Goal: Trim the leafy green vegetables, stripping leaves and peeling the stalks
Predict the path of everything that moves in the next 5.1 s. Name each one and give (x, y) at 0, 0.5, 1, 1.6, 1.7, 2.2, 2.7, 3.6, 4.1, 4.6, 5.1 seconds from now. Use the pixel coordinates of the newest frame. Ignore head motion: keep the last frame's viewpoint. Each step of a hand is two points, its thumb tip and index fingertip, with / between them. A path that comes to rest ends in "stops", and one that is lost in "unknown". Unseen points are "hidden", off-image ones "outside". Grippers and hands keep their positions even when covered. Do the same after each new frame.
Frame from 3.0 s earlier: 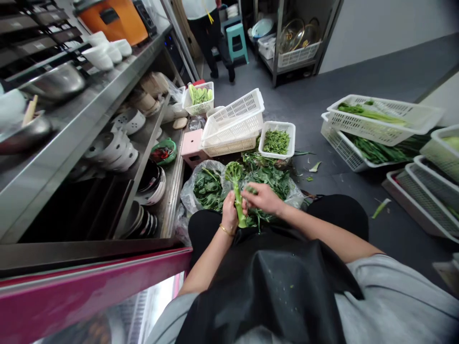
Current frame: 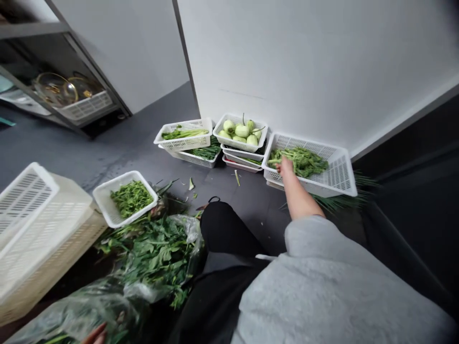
slender leafy green stalk: hidden hidden outside outside outside (35, 329) (50, 343) (60, 332) outside outside outside
right hand: (269, 149)/(269, 158) (138, 266)/(138, 267) (151, 261)/(159, 258) (148, 265)/(155, 262) (143, 269)/(150, 265) (52, 292)/(61, 294) unknown

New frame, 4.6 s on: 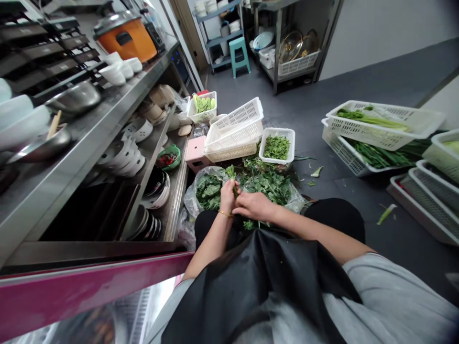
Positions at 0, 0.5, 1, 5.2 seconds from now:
slender leafy green stalk: (234, 186) (238, 190) (247, 206) hidden
left hand: (234, 178)/(237, 186) (240, 182)/(240, 190) (245, 185)/(249, 195) unknown
right hand: (235, 212)/(239, 208) (238, 213)/(244, 212) (246, 189)/(251, 194) (238, 197)/(235, 181)

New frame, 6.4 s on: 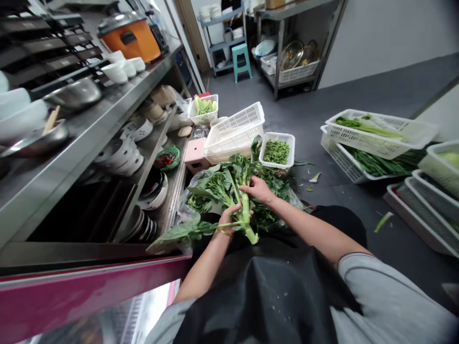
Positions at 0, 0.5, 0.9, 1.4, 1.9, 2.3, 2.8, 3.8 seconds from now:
thick leafy green stalk: (245, 199) (232, 194) (237, 195) (236, 195) (233, 198) (231, 201) (239, 203) (234, 214)
large-leaved green stalk: (224, 199) (220, 198) (217, 197) (221, 201) (217, 199) (214, 198) (221, 200) (221, 206)
right hand: (239, 186)/(244, 185) (244, 197)/(246, 204) (239, 193)/(242, 193) (237, 179)/(234, 185) (253, 206)/(249, 203) (259, 194)/(260, 191) (233, 190)/(243, 190) (230, 188)/(236, 190)

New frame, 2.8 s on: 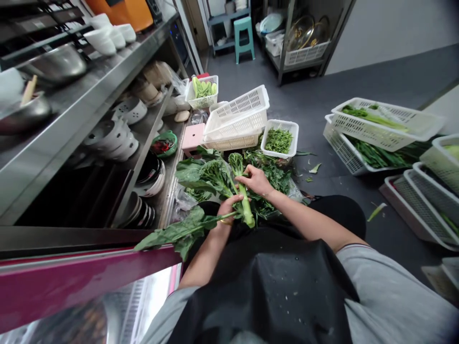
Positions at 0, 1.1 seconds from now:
thick leafy green stalk: (242, 191) (237, 201)

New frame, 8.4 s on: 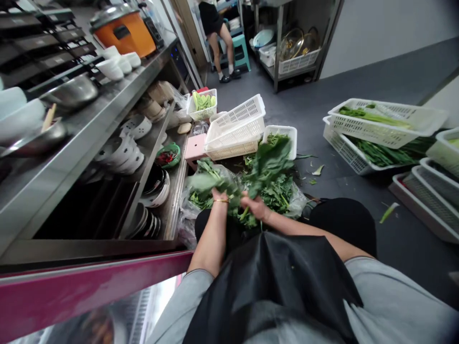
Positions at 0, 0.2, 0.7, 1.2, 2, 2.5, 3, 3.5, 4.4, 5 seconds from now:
large-leaved green stalk: (224, 189) (219, 182) (233, 187) (235, 193) (235, 185) (238, 192) (236, 185) (241, 187) (247, 192) (245, 194)
left hand: (218, 177)/(226, 178) (214, 181)/(224, 187) (228, 183)/(237, 189) (228, 183)/(239, 188) (239, 188)/(242, 193) (245, 193)/(238, 191) unknown
right hand: (248, 189)/(251, 198) (260, 190)/(270, 194) (241, 194)/(244, 198) (240, 190)/(244, 197) (238, 200)/(243, 201) (244, 200)/(248, 203) (243, 209)/(245, 206) (239, 207)/(241, 206) (249, 174)/(254, 178) (249, 180)/(253, 183)

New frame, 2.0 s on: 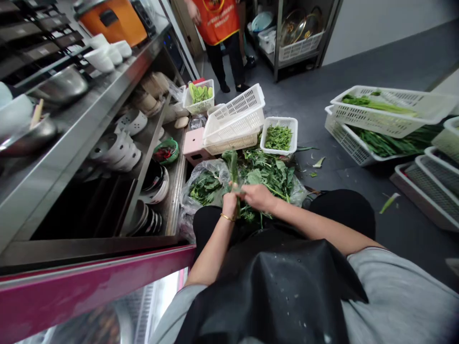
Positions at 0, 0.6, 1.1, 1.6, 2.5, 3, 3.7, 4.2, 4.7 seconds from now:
large-leaved green stalk: (234, 182) (237, 189) (234, 182) (240, 183) (246, 189) (244, 190) (246, 200) (241, 200) (243, 202)
right hand: (237, 197)/(242, 198) (243, 196)/(247, 199) (242, 205)/(244, 202) (238, 203)/(240, 202) (247, 170)/(253, 174) (247, 176)/(252, 178) (245, 193)/(245, 192) (248, 178)/(250, 182) (249, 196)/(251, 198)

